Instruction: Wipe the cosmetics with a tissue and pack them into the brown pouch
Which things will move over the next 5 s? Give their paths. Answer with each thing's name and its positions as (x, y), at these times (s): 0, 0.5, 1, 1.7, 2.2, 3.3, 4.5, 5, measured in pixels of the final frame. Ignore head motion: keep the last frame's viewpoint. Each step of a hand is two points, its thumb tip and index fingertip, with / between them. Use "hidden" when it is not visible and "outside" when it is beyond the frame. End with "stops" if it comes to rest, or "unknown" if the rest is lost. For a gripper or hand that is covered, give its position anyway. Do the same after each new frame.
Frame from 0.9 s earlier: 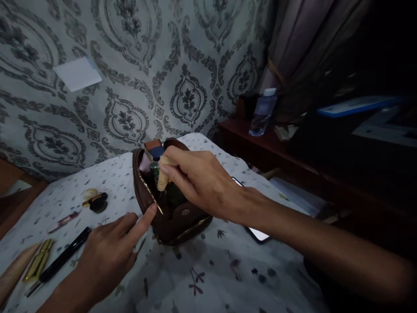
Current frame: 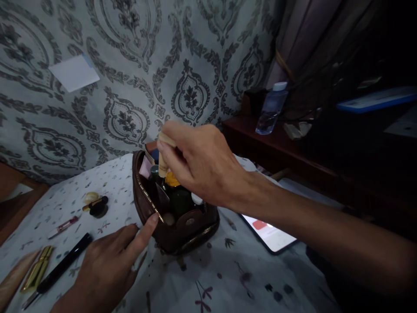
beige cosmetic tube: (164, 157) (166, 178) (156, 161) (146, 175) hidden hidden hidden hidden
black cosmetic tube: (62, 266) (62, 266) (62, 266) (62, 266) (62, 266) (86, 244) outside outside
white tissue: hidden hidden hidden hidden hidden (84, 251) (76, 305) (68, 311)
left hand: (125, 244)/(157, 214) (130, 241)/(156, 213) (130, 242)/(158, 212) (122, 249)/(154, 214) (125, 246)/(155, 219) (71, 263)/(79, 245) (71, 312)/(78, 303) outside
right hand: (162, 141)/(165, 153) (164, 165)/(166, 176) (155, 146)/(159, 168) (152, 174)/(152, 172) (172, 197)/(173, 202) outside (98, 280)/(96, 274) (86, 294)/(87, 289)

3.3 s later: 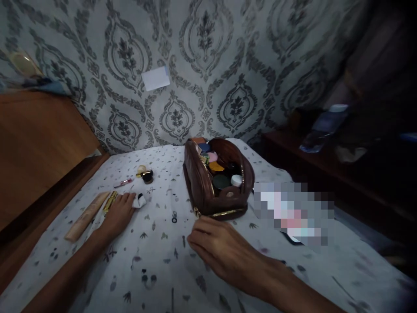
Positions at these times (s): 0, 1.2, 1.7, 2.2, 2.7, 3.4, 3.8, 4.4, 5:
black cosmetic tube: (140, 197) (109, 229) (120, 229) (125, 229) (128, 227) (125, 219) (118, 225) (115, 220) (128, 222)
white tissue: (139, 201) (141, 225) (137, 227) (113, 226) (109, 229) (106, 216) (115, 210) (125, 198) (139, 220)
left hand: (132, 204)/(136, 196) (139, 228)/(142, 226) (134, 232)/(137, 229) (113, 230)/(116, 226) (107, 228)/(113, 224) (108, 207)/(108, 212) (108, 202)/(124, 198) (115, 191)/(127, 190) (137, 211)/(137, 221)
right hand: (192, 239)/(198, 254) (150, 219)/(149, 216) (145, 223)/(146, 220) (144, 221)/(145, 218) (144, 230)/(141, 221) (141, 224)/(141, 215) (131, 230)/(135, 223) (123, 230)/(133, 235) (137, 211)/(144, 209)

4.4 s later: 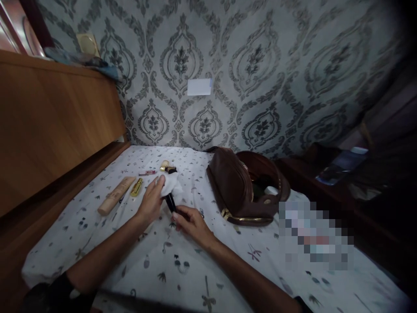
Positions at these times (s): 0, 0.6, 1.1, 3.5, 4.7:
black cosmetic tube: (170, 201) (178, 206) (184, 210) (181, 215) (186, 206)
white tissue: (170, 184) (179, 208) (179, 207) hidden (177, 201)
left hand: (166, 176)/(169, 178) (179, 199)/(176, 209) (173, 205)/(178, 203) unknown
right hand: (171, 212)/(173, 220) (185, 199)/(184, 199) (191, 192)/(187, 206) (197, 194)/(193, 200) (187, 203)/(182, 201)

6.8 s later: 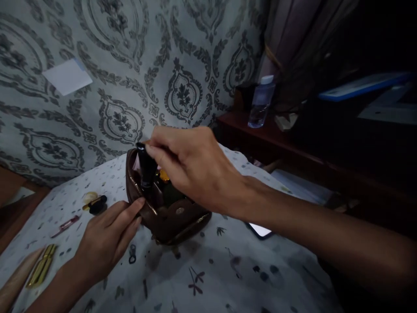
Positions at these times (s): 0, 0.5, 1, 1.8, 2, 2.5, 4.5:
gold and black cosmetic tube: (94, 203) (94, 203) (94, 203) (94, 203) (94, 203) (93, 205) (77, 271)
left hand: (136, 218)/(145, 199) (137, 219)/(145, 199) (126, 249)/(133, 219) (91, 266)/(99, 260) (89, 265)/(95, 264) (88, 262)/(92, 264) (57, 263)/(65, 257)
right hand: (149, 147)/(153, 164) (148, 177)/(146, 181) (145, 168)/(154, 176) (98, 241)/(101, 247) (94, 220)/(99, 211) (95, 213)/(93, 204) (59, 290)/(68, 279)

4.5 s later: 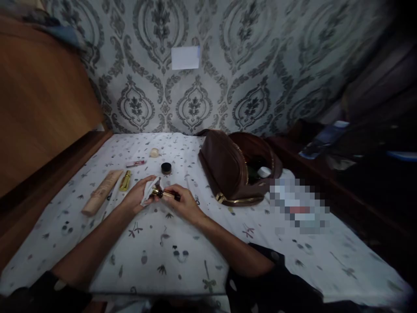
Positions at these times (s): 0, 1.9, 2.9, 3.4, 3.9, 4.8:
gold and black cosmetic tube: (166, 193) (165, 200) (169, 194) (170, 200) stops
white tissue: (150, 190) hidden (162, 194) (162, 199) (154, 202) (156, 199)
right hand: (162, 197)/(162, 194) (157, 208)/(161, 200) (163, 198)/(163, 185) (173, 203)/(170, 189) (177, 205)/(173, 203) (179, 208)/(176, 204)

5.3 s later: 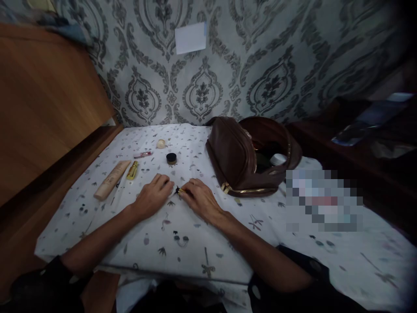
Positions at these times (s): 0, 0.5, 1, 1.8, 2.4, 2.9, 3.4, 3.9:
gold and black cosmetic tube: (178, 190) (177, 188) (179, 190) (179, 191) (177, 186) (225, 168) (335, 125) (268, 140)
white tissue: (172, 192) (162, 184) (174, 192) (175, 194) (167, 196) (202, 184) hidden hidden
left hand: (170, 187)/(172, 187) (161, 182)/(164, 183) (171, 187)/(176, 185) (170, 190)/(176, 185) (170, 175)/(170, 185) (209, 161)/(209, 163) (252, 159)/(252, 150) (249, 160)/(258, 149)
right hand: (181, 193)/(181, 194) (184, 194)/(182, 192) (183, 190)/(181, 192) (181, 191)/(180, 192) (180, 186)/(179, 188) (245, 169)/(237, 163) (354, 123)/(340, 117) (271, 143)/(265, 145)

